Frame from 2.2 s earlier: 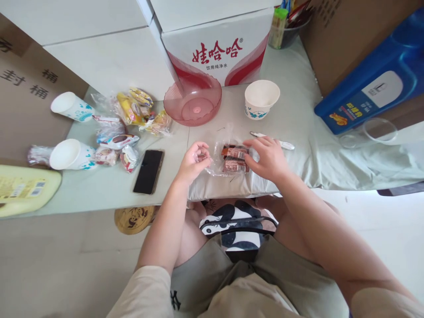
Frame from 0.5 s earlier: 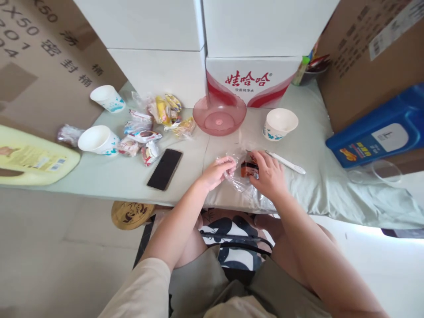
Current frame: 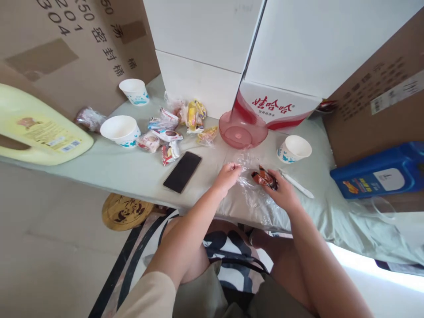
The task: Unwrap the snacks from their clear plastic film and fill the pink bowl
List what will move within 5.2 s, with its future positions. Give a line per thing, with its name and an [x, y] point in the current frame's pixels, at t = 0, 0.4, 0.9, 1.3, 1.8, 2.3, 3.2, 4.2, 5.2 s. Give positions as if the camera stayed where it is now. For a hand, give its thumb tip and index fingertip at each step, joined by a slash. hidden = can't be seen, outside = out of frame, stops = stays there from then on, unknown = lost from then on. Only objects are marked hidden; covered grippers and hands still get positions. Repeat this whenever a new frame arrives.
brown snack packet: [265, 178] [274, 170] [256, 155] [245, 145] [253, 142] stops
clear plastic film: [253, 184] [251, 185] [255, 185] [260, 189] [259, 182] [253, 183] [276, 187] [257, 200] [265, 182]
left hand: [240, 169]/[240, 172] [232, 175]/[231, 179] [234, 177]/[235, 181] [236, 178]/[238, 181] [242, 173]/[241, 168] [232, 176]/[232, 167] [249, 174]/[239, 171] [237, 182]/[239, 172] [254, 162]/[253, 165]
right hand: [262, 184]/[263, 171] [276, 172]/[274, 167] unknown

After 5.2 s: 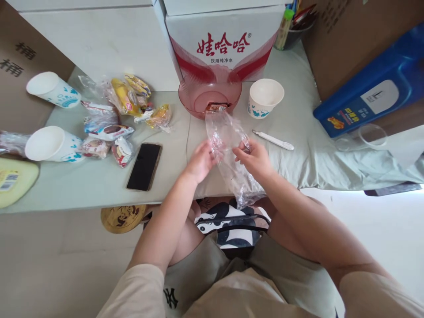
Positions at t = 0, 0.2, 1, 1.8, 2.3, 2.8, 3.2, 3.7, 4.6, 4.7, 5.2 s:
clear plastic film: [230, 155] [230, 149] [229, 165] [232, 155] [235, 148] [233, 146] [236, 146] [235, 142] hidden hidden hidden
left hand: [207, 136]/[215, 139] [230, 151]/[228, 147] [211, 147]/[212, 157] [221, 149]/[205, 123] [222, 152]/[218, 146] [220, 150]/[212, 140] [237, 155]/[232, 143] [240, 145]/[229, 141] [265, 109]/[270, 107] [266, 106]/[269, 109] [168, 92]/[168, 88]
right hand: [231, 148]/[239, 151] [232, 149]/[237, 148] [254, 144]/[246, 160] [236, 151]/[238, 151] [248, 143]/[246, 140] [245, 150]/[250, 135] [238, 151]/[240, 152] [236, 148]/[238, 147] [252, 178]/[239, 172] [253, 178]/[240, 172] [247, 180]/[243, 179]

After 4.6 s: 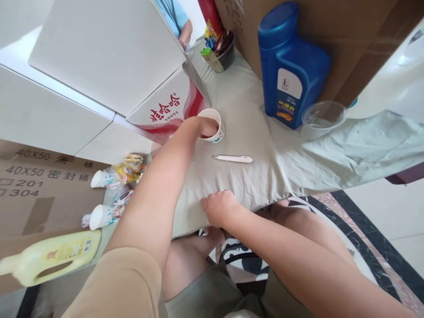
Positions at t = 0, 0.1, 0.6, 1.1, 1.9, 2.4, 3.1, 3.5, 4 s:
small yellow snack packet: [147, 177] [147, 177] [147, 177] [155, 172] [189, 194] [196, 190] [195, 193] [194, 191] [194, 189]
clear plastic film: [146, 180] [146, 180] [146, 180] [156, 175] [189, 199] [195, 193] [195, 195] [195, 192] [195, 190]
white craft knife: [234, 159] [234, 159] [234, 159] [234, 159] [234, 159] [234, 159] [234, 159] [224, 169] [220, 197]
left hand: [214, 137]/[218, 134] [212, 136]/[218, 135] [139, 164]/[142, 159] [157, 183]/[155, 169] [188, 193]/[186, 187] [190, 195]/[187, 191] [198, 200]/[189, 190] [197, 196]/[185, 188] [197, 195]/[184, 187]
right hand: [212, 212]/[206, 206] [213, 212]/[207, 205] [211, 215]/[215, 211] [207, 212]/[216, 211] [193, 206]/[195, 198] [200, 201]/[208, 204] [214, 187]/[216, 180] [226, 179]/[232, 176] [223, 203]/[231, 204]

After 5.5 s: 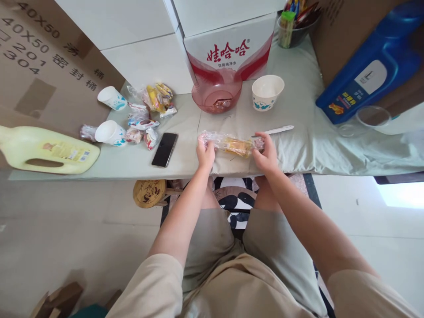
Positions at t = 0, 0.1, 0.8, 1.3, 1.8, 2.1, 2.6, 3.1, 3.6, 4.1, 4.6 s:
small yellow snack packet: [237, 146] [238, 145] [234, 146] [227, 151] [234, 148] [227, 152] [241, 117] [219, 92] stops
clear plastic film: [229, 143] [229, 142] [221, 148] [213, 155] [227, 154] [223, 156] [224, 149] [218, 152] [232, 138] [238, 137] [241, 149]
left hand: [211, 139]/[210, 136] [209, 138]/[207, 133] [201, 153]/[200, 153] [187, 150]/[187, 147] [225, 152]/[227, 148] [218, 139]/[218, 144] [203, 139]/[206, 143] [202, 140]/[204, 145] [222, 158]/[227, 144] [208, 157]/[210, 158] [211, 144]/[207, 147]
right hand: [254, 151]/[254, 139] [258, 149]/[258, 145] [244, 145]/[238, 144] [236, 147]/[233, 148] [245, 162]/[244, 160] [234, 153]/[224, 146] [233, 123]/[232, 112] [221, 134]/[215, 128] [247, 170]/[243, 152] [272, 156]/[269, 159] [276, 150]/[275, 147]

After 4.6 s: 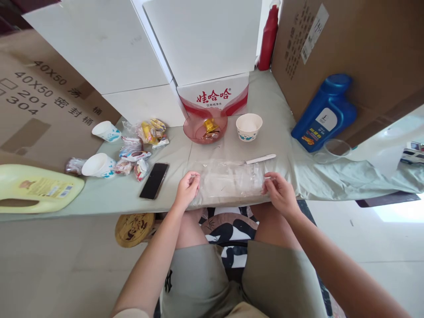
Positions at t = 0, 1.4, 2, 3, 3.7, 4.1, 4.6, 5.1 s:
clear plastic film: [232, 179] [223, 183] [227, 173] [236, 180] [238, 178] [233, 183] [234, 184] [236, 178]
left hand: [202, 176]/[199, 178] [206, 172]/[204, 155] [221, 148]/[225, 132] [219, 160]/[221, 166] [231, 174]/[223, 172] [232, 173]/[225, 169] [234, 173]/[228, 166] [229, 170]/[224, 160]
right hand: [264, 180]/[263, 177] [259, 193]/[247, 176] [230, 170]/[229, 169] unknown

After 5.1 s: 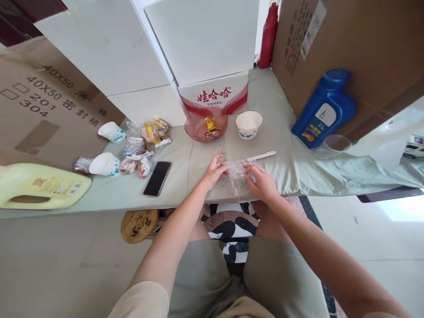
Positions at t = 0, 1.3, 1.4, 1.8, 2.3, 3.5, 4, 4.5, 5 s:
clear plastic film: [237, 175] [236, 177] [239, 180] [238, 187] [251, 167] hidden hidden hidden hidden
left hand: [229, 168]/[224, 158] [231, 176]/[229, 172] [234, 177]/[232, 173] [220, 176]/[220, 180] [229, 175]/[226, 169] [246, 128]/[253, 126] [212, 138]/[215, 135] [154, 147]/[149, 140] [161, 148]/[148, 136]
right hand: [247, 176]/[244, 176] [243, 183]/[238, 182] [246, 182]/[240, 181] [257, 181]/[255, 185] [257, 179]/[260, 180] [236, 171]/[232, 173] [238, 172]/[233, 174] [234, 176]/[234, 179] [234, 176]/[233, 177]

